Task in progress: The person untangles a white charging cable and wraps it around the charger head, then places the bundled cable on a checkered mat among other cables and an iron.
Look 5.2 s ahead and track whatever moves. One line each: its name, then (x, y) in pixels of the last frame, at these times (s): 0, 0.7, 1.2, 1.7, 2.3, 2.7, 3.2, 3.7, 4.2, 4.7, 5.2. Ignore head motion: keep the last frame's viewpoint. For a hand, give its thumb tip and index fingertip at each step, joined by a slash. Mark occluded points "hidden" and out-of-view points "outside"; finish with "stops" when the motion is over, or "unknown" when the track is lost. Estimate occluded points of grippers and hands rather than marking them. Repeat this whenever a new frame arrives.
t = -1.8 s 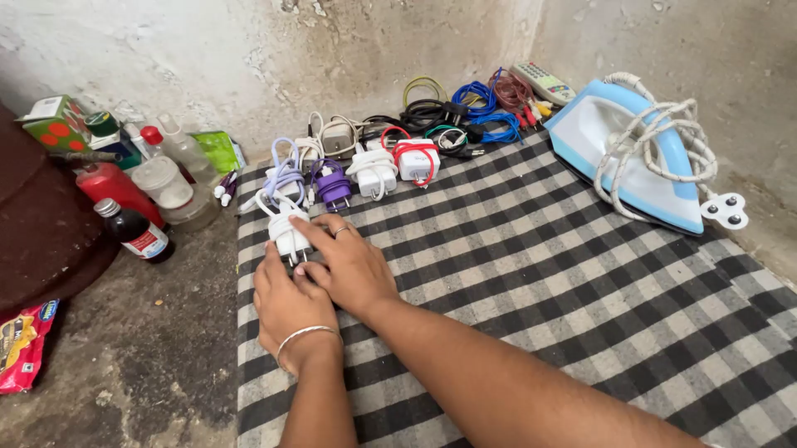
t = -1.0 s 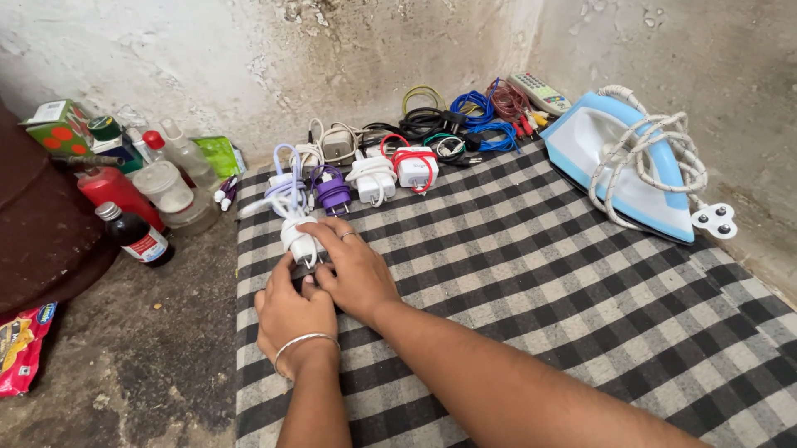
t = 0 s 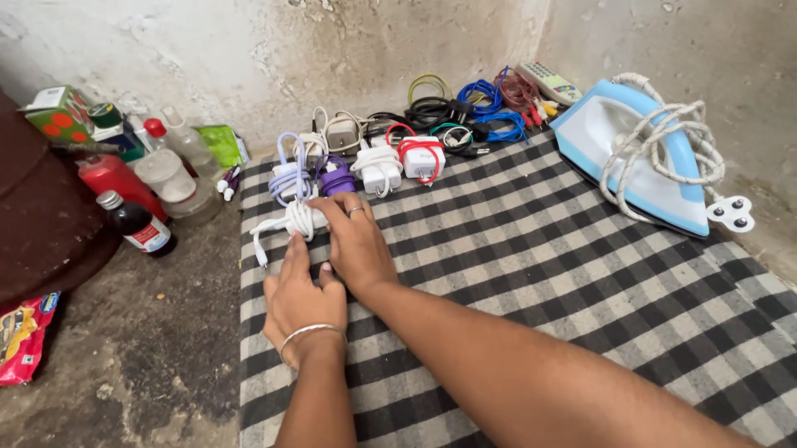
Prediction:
white charger with wrapped cord: (304, 219) (303, 218) (282, 245) stops
white charging cable: hidden hidden hidden hidden hidden outside outside outside (512, 447) (488, 411) (487, 397)
left hand: (326, 270)/(296, 232) (326, 272)/(299, 238) (320, 274)/(294, 263) (315, 282)/(322, 256) (332, 329)/(326, 264) (375, 389)/(384, 358) outside outside outside outside outside
right hand: (334, 224)/(311, 202) (329, 227)/(323, 208) (329, 247)/(334, 218) (331, 262)/(321, 242) (341, 321)/(339, 309) (412, 393)/(399, 375) outside outside outside outside outside

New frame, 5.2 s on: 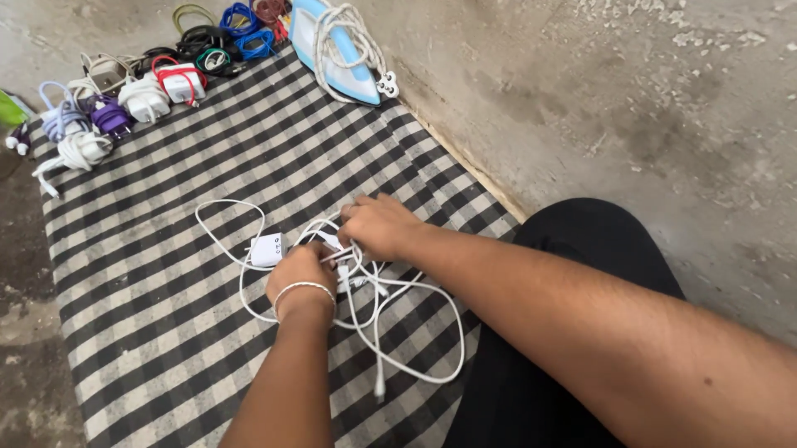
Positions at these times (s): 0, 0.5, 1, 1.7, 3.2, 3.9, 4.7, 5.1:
white charger head: (265, 250) (265, 250) (263, 248) (268, 249) (276, 287) (311, 325) stops
white charging cable: (311, 234) (325, 221) (317, 221) (319, 226) (311, 230) (293, 242) (266, 158) (256, 165)
white charging cable: (374, 299) (388, 294) (376, 295) (393, 305) stops
left hand: (327, 266)/(327, 256) (349, 290)/(332, 242) (311, 286)/(311, 251) (281, 276)/(276, 241) (304, 277)/(290, 268) (274, 255)/(283, 260) (212, 263)/(223, 253) (228, 212)/(248, 230)
right hand: (363, 253)/(346, 249) (379, 218)/(357, 202) (357, 249)/(342, 239) (346, 250)/(325, 233) (350, 249)/(331, 235) (302, 259)/(299, 249) (332, 154)/(329, 144) (252, 206)/(272, 180)

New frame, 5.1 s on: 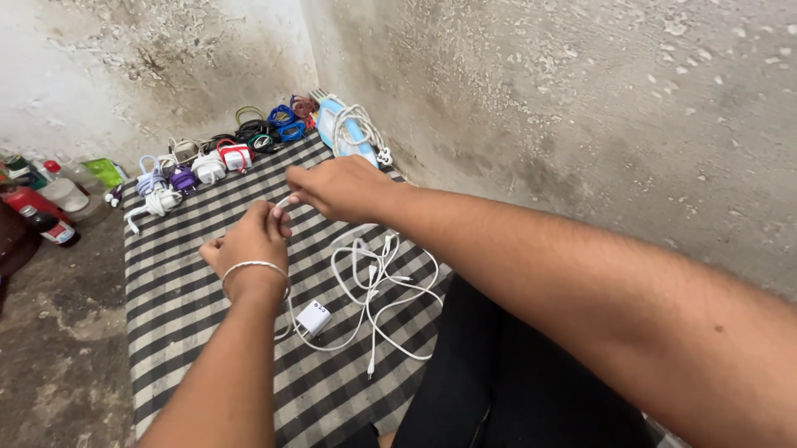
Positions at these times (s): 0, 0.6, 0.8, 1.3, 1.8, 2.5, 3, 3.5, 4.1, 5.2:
white charging cable: (288, 203) (300, 226) (309, 234) (329, 243) (334, 226) (333, 229) (328, 228) (336, 216) (315, 197) (289, 147)
left hand: (277, 208)/(285, 223) (259, 244)/(273, 257) (291, 263)/(282, 244) (318, 249)/(325, 255) (317, 260)/(319, 267) (320, 270)/(323, 282) (331, 249)/(329, 260) (320, 226)/(319, 236) (307, 182)/(304, 192) (283, 147)/(282, 166)
right hand: (292, 200)/(304, 189) (331, 218)/(340, 223) (332, 227)/(336, 225) (338, 242)/(338, 238) (385, 225)/(381, 215) (390, 217)/(380, 212) (351, 233)/(329, 217) (368, 227)/(355, 210) (328, 200)/(313, 186) (308, 139)/(297, 140)

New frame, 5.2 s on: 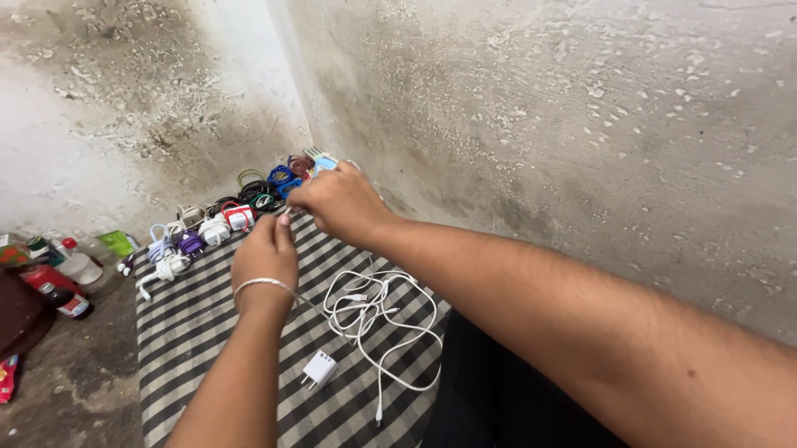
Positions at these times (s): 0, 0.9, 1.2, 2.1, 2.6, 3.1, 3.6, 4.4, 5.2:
white charger head: (320, 368) (320, 368) (320, 368) (320, 368) (320, 368) hidden hidden (318, 362) (291, 334)
white charging cable: (289, 215) (298, 184) (303, 208) (324, 262) (374, 265) (376, 261) (347, 245) (339, 271) (319, 292)
left hand: (283, 216)/(283, 231) (247, 242)/(256, 259) (262, 249)/(281, 261) (301, 292)/(316, 287) (345, 312)/(338, 319) (323, 281)/(321, 297) (316, 302)/(293, 311) (312, 349)/(311, 319) (309, 339)/(281, 327)
right hand: (306, 206)/(296, 209) (342, 165)/(322, 163) (333, 200)/(292, 182) (351, 252)/(330, 253) (398, 244)/(386, 244) (407, 270)/(402, 271) (388, 251)/(387, 246) (344, 236)/(343, 236) (327, 286)/(332, 287)

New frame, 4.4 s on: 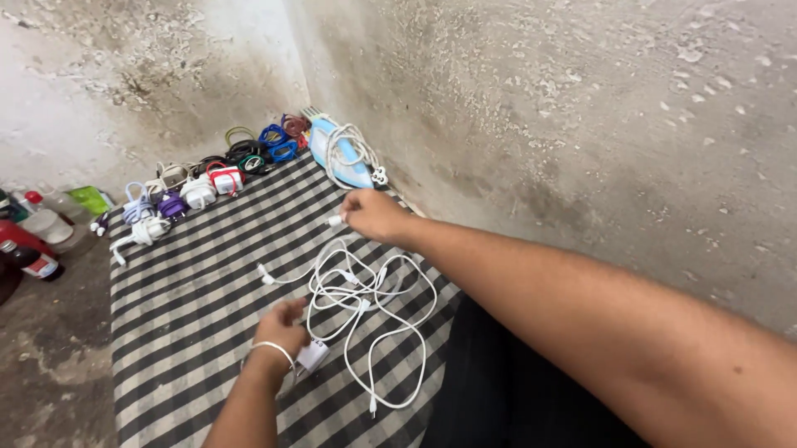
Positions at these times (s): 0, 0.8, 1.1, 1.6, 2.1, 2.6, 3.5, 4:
white charger head: (313, 355) (282, 326) (288, 304) (312, 321) stops
white charging cable: (339, 255) (315, 276) (324, 267) (329, 261) stops
left hand: (305, 337)/(304, 303) (302, 326)/(271, 312) (298, 308)/(279, 290) (330, 330)/(314, 305) (335, 327)/(318, 303) (337, 327)/(319, 306) (338, 324)/(320, 303) (333, 317)/(308, 303)
right hand: (346, 216)/(344, 215) (325, 271)/(329, 271) (331, 280)/(332, 282) (328, 301)/(333, 307) (329, 301)/(335, 308) (325, 302)/(333, 307) (323, 299)/(328, 306) (337, 295)/(325, 286)

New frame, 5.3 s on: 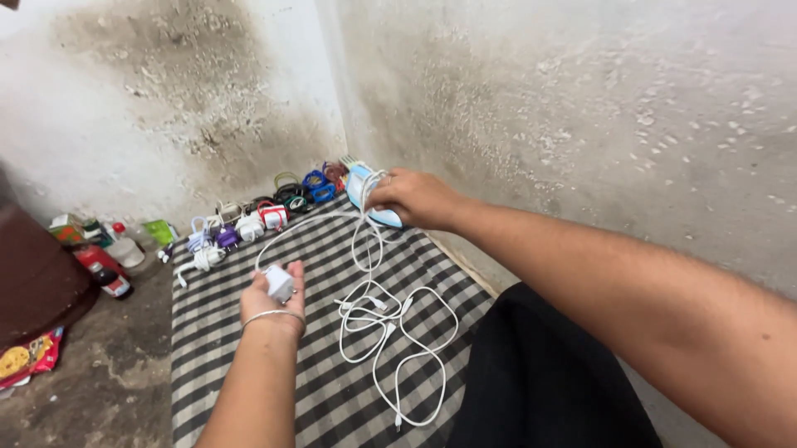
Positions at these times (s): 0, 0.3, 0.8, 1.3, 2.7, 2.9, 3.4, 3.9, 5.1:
white charger head: (279, 284) (224, 283) (290, 245) (298, 238) (292, 260) (298, 246) (327, 267) (290, 262) (292, 252)
white charging cable: (365, 218) (365, 215) (339, 259) (389, 179) (298, 234) (317, 231) (331, 186) (313, 256) (326, 272)
left hand: (256, 275)/(263, 266) (199, 281)/(199, 274) (267, 232)/(267, 227) (281, 229)/(299, 228) (284, 244)/(296, 245) (284, 246)/(301, 242) (319, 260)/(326, 264) (283, 258)/(289, 260) (289, 252)/(304, 249)
right hand: (381, 204)/(370, 200) (446, 173)/(444, 170) (323, 217)/(288, 181) (333, 186)/(308, 156) (314, 248)/(310, 244) (337, 244)/(334, 241) (356, 205)/(355, 210) (325, 263)/(338, 272) (336, 281)/(334, 291)

